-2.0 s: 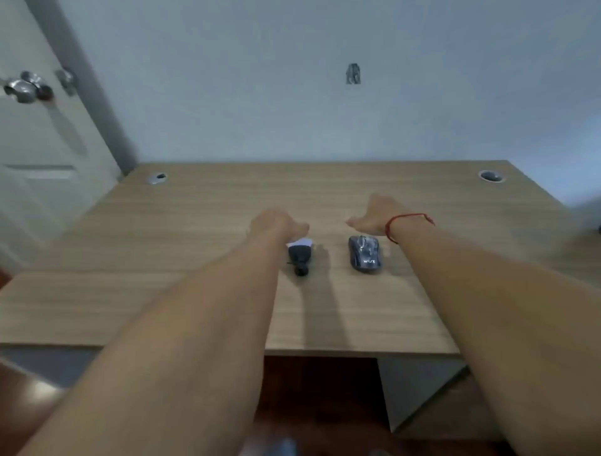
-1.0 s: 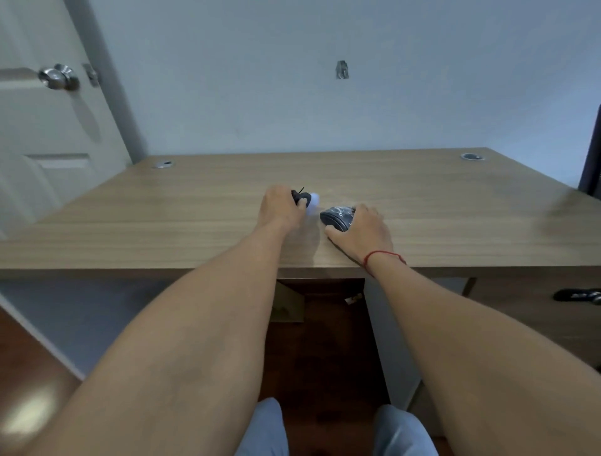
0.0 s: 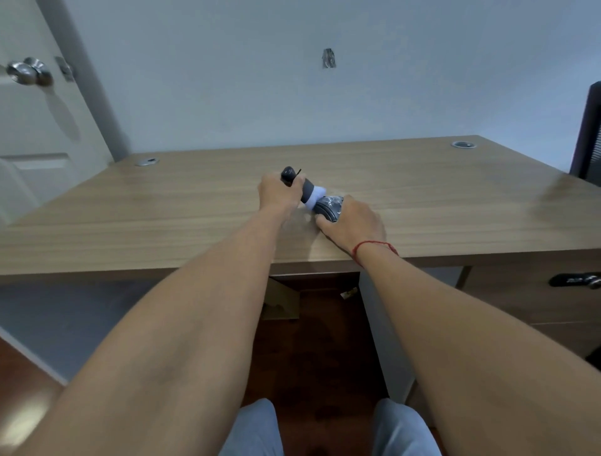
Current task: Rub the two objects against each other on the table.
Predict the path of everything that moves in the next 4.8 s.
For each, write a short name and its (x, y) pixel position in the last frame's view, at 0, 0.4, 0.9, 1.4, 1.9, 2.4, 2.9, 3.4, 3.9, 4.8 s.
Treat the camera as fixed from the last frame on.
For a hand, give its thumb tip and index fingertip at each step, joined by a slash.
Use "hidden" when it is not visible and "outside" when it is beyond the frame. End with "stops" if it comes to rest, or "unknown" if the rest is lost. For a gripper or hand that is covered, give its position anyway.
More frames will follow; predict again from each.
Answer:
black brush with white bristles: (305, 188) (306, 184) (305, 191) (310, 186) (302, 192) (313, 201) (312, 198) (316, 202) stops
left hand: (307, 175)/(298, 193) (297, 168)/(298, 180) (301, 179)/(294, 187) (302, 170)/(298, 181) (294, 177)/(288, 186) (305, 182)/(302, 197) (306, 180)/(303, 197) (311, 184)/(306, 199) (312, 182)/(307, 198) (311, 182)/(305, 203)
right hand: (320, 215)/(339, 209) (318, 211)/(337, 205) (319, 210)/(337, 205) (319, 212)/(336, 207) (338, 196)/(338, 213) (337, 192)/(334, 205) stops

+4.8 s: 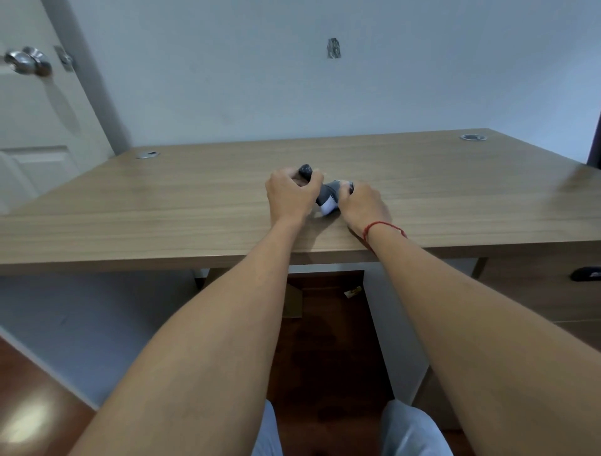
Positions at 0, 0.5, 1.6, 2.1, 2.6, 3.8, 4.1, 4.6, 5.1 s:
black brush with white bristles: (321, 193) (321, 191) (305, 177) (297, 178) (300, 180) (298, 170) (304, 176) (314, 178) (314, 180)
left hand: (316, 170)/(309, 192) (318, 167)/(311, 189) (298, 157)/(289, 166) (286, 159)/(281, 168) (290, 163)/(283, 171) (290, 153)/(286, 162) (297, 160)/(292, 164) (309, 160)/(302, 165) (309, 158)/(301, 168)
right hand: (346, 180)/(343, 195) (348, 181)/(344, 197) (309, 208)/(332, 190) (322, 206)/(339, 184) (335, 206)/(339, 186) (312, 205)/(343, 185) (310, 205)/(335, 194) (305, 207)/(340, 191) (306, 207)/(335, 193)

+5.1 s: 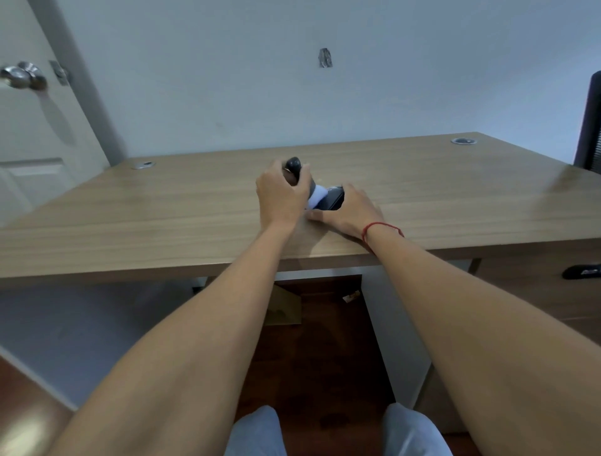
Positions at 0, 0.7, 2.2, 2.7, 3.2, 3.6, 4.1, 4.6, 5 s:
left hand: (304, 165)/(296, 175) (305, 160)/(298, 173) (295, 168)/(293, 181) (293, 172)/(292, 189) (297, 170)/(295, 179) (302, 169)/(298, 184) (303, 171)/(297, 185) (297, 166)/(288, 186) (299, 167)/(291, 185)
right hand: (302, 213)/(330, 199) (300, 207)/(326, 203) (310, 201)/(324, 194) (328, 193)/(325, 183) (319, 194)/(323, 183) (323, 191)/(329, 182) (315, 196)/(331, 191) (321, 212)/(336, 187) (320, 211)/(336, 188)

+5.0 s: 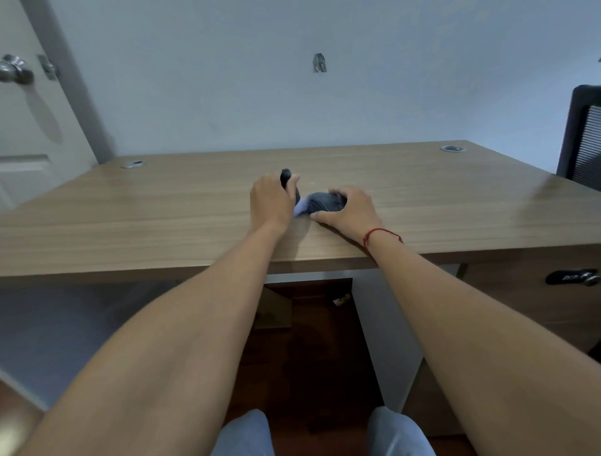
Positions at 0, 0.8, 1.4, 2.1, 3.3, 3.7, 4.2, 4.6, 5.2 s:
black brush with white bristles: (295, 194) (301, 188) (301, 196) (293, 190) (290, 183) (294, 174) (301, 185) (292, 196) (299, 186)
left hand: (292, 170)/(284, 187) (296, 168)/(293, 185) (297, 173)/(291, 193) (289, 168)/(286, 184) (281, 162)/(281, 176) (286, 150)/(284, 166) (294, 163)/(289, 181) (287, 175)/(284, 187) (297, 164)/(289, 182)
right hand: (312, 214)/(329, 191) (311, 214)/(338, 188) (320, 194)/(325, 187) (312, 196)/(321, 191) (300, 212)/(332, 190) (312, 209)/(326, 193) (321, 210)/(323, 192) (337, 214)/(324, 190) (304, 213)/(326, 200)

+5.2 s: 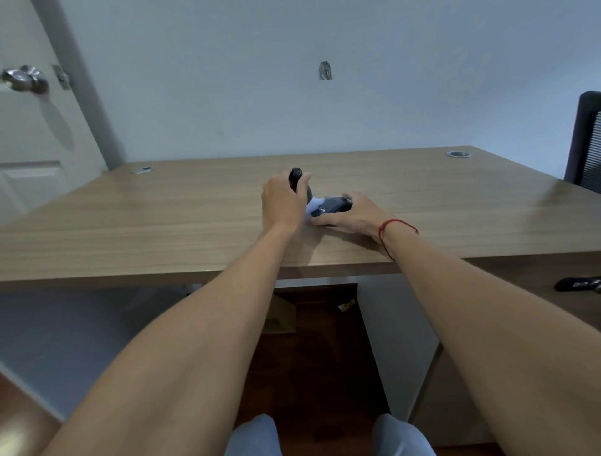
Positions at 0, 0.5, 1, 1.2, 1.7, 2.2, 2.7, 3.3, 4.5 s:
black brush with white bristles: (306, 193) (311, 182) (314, 186) (313, 189) (313, 186) (323, 188) (332, 189) (304, 195) (291, 198)
left hand: (305, 170)/(297, 188) (308, 159)/(304, 171) (317, 166)/(311, 180) (319, 170)/(310, 174) (323, 167)/(317, 171) (334, 175)/(326, 174) (347, 174)/(345, 173) (304, 174)/(300, 189) (292, 178)/(287, 188)
right hand: (311, 219)/(333, 206) (312, 215)/(327, 216) (311, 217)/(342, 194) (312, 218)/(344, 191) (313, 223)/(338, 193) (312, 225)/(341, 190) (308, 225)/(333, 197) (312, 222)/(337, 189) (324, 204)/(321, 209)

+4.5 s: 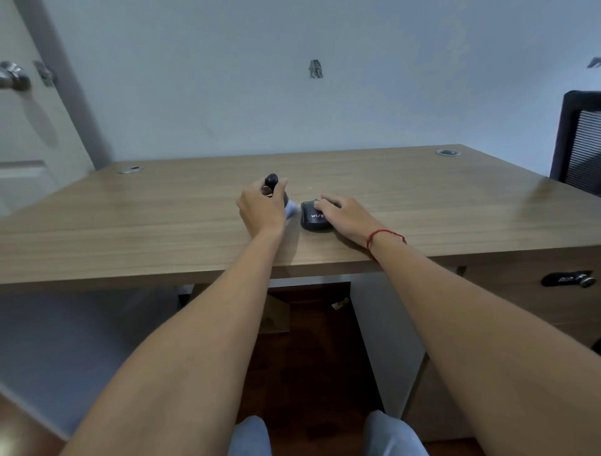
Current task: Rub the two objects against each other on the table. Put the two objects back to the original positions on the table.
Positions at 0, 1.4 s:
dark gray computer mouse: (317, 214) (325, 204)
left hand: (283, 176)/(278, 187) (295, 211)/(286, 209)

